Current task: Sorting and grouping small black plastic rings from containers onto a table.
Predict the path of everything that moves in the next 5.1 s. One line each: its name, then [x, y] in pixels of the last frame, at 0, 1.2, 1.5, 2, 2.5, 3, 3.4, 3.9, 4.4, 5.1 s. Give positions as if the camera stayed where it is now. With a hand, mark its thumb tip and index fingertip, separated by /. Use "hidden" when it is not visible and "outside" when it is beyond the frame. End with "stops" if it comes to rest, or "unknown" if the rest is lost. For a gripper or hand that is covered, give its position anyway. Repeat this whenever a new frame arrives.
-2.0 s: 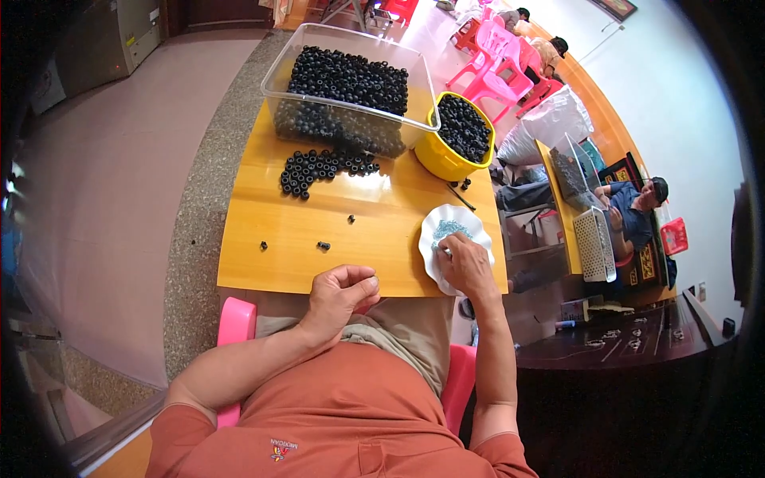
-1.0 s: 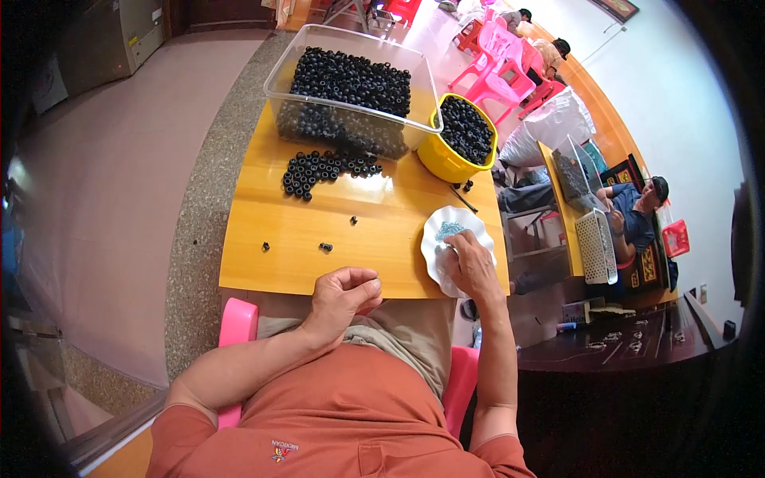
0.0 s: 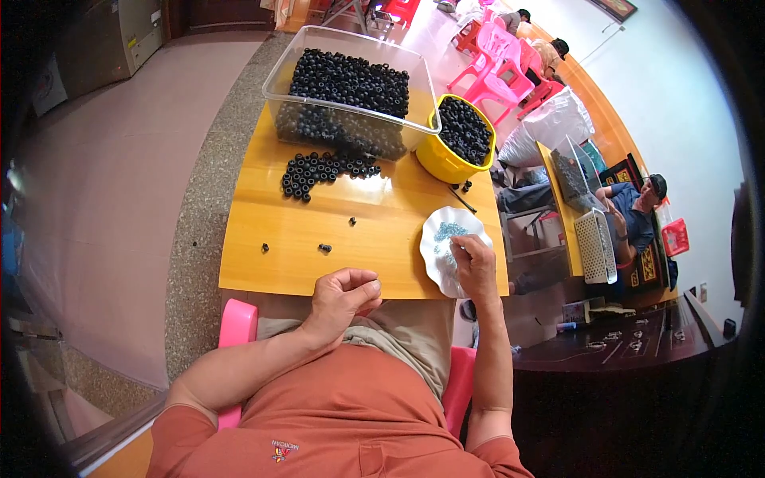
black plastic ring: hidden [394, 293] [395, 292] [388, 285] hidden hidden hidden hidden hidden [381, 274]
small black plastic insert: [351, 221] [351, 221] [351, 221] [351, 221] [348, 225] [377, 237] [389, 254] [393, 261] [392, 264] [386, 270]
left hand: [375, 284]/[375, 280] [387, 296]/[392, 291] [388, 295]/[394, 293] [378, 282]/[381, 279] [381, 282]/[383, 278] [377, 277]/[378, 272] [372, 273]/[373, 269] stops
right hand: [455, 245]/[455, 240] [398, 292]/[399, 296] [398, 292]/[398, 294] [393, 276]/[392, 272] [355, 226]/[359, 219] [380, 235]/[380, 231] [394, 255]/[390, 246] [397, 264]/[394, 257] [397, 264]/[393, 258] [394, 269]/[390, 263]

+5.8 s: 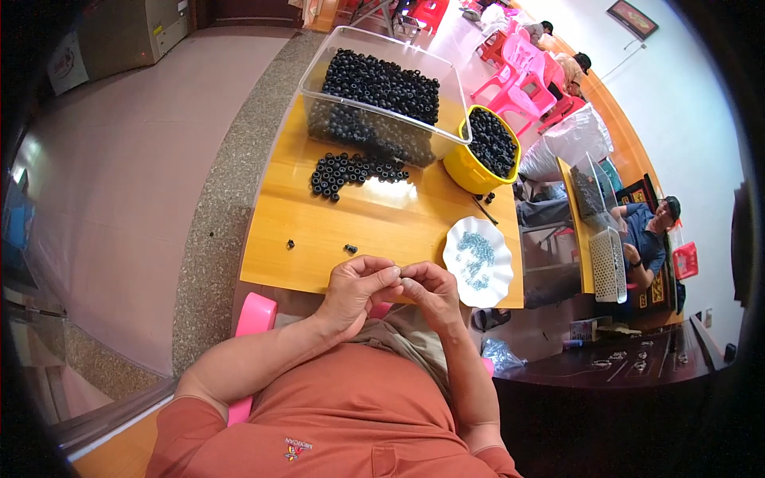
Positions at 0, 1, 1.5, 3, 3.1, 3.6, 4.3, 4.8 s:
right hand: [406, 280]/[402, 274] [413, 281]/[416, 275] [411, 281]/[411, 274] [409, 281]/[409, 271] [407, 282]/[408, 270] [393, 287]/[405, 268] [394, 283]/[408, 267] [404, 278]/[419, 266]

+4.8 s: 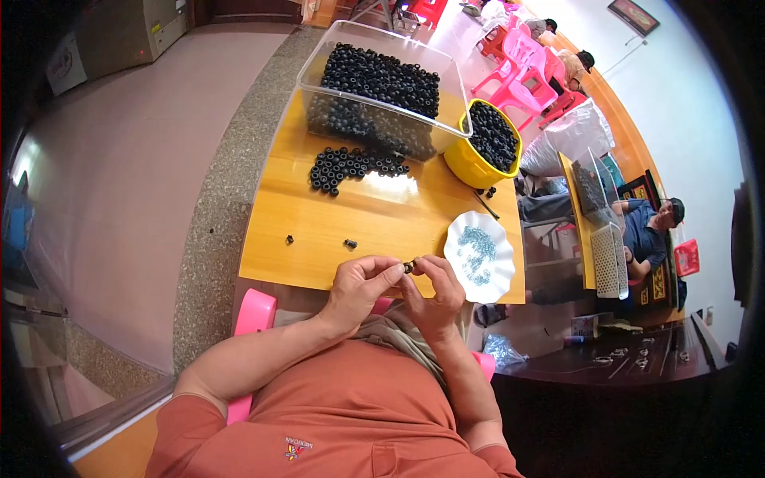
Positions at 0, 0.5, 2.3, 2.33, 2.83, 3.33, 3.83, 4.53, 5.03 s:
black plastic ring: [408, 266] [407, 270] [408, 272] [408, 272] [423, 266] [414, 270] [406, 276] [399, 283] [422, 275]
left hand: [397, 267]/[403, 266] [396, 271]/[403, 274] [397, 273]/[402, 273] [397, 273]/[402, 273] [409, 306]/[400, 292] [395, 309]/[392, 298] [305, 328]/[311, 322] [278, 332]/[280, 323] [282, 331]/[284, 321]
right hand: [405, 273]/[420, 261] [401, 277]/[416, 265] [399, 277]/[411, 262] [399, 277]/[411, 262] [417, 273]/[428, 260] [409, 275]/[423, 262] [401, 280]/[415, 266] [395, 291]/[407, 275] [417, 281]/[429, 270]

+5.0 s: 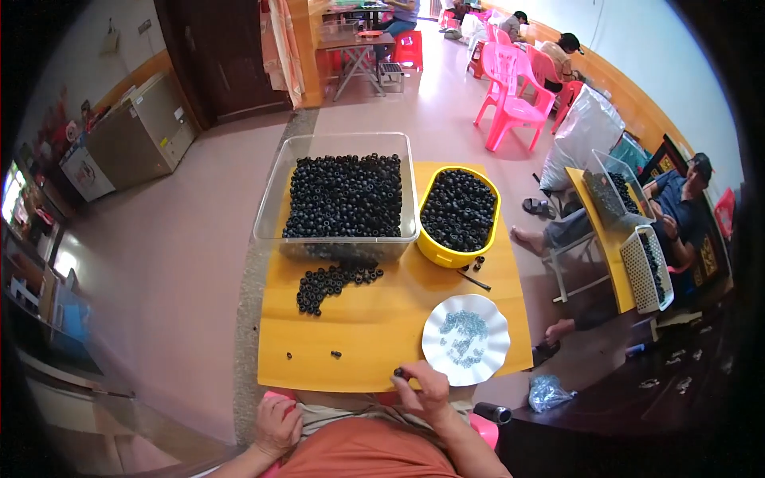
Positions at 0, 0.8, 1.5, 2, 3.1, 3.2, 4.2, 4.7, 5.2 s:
black plastic ring: hidden hidden hidden hidden [340, 309] [340, 308] [368, 385] [378, 384] hidden
left hand: [300, 418]/[299, 411] [302, 417]/[298, 412] [305, 417]/[301, 412] [306, 417]/[301, 412] [307, 405]/[303, 403] [307, 404]/[303, 402] [359, 385]/[365, 378] [369, 384]/[376, 379] [376, 391]/[381, 386]
right hand: [395, 378]/[402, 368] [471, 253]/[475, 244] [377, 295]/[378, 279] [341, 347]/[340, 333] [338, 309]/[342, 305] [339, 309]/[342, 304] [365, 395]/[367, 383] [381, 390]/[381, 382] [384, 396]/[385, 387]

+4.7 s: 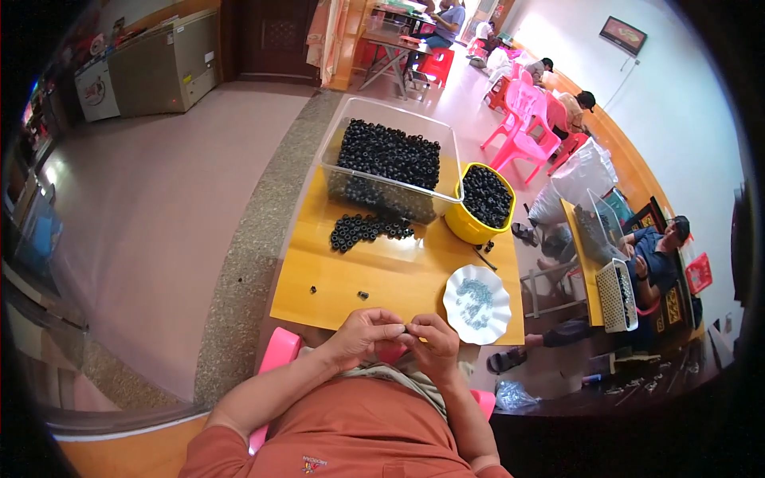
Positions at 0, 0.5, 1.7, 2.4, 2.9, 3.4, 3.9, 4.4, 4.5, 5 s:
left hand: [398, 326]/[402, 324] [402, 336]/[405, 332] [404, 350]/[407, 347] stops
right hand: [404, 337]/[410, 326] [408, 342]/[413, 332] [465, 317]/[463, 313] [471, 317]/[471, 316] [474, 319]/[475, 320] [471, 318]/[472, 319] [470, 316]/[469, 316] [455, 324]/[454, 318] [432, 337]/[432, 332] [415, 349]/[415, 346]

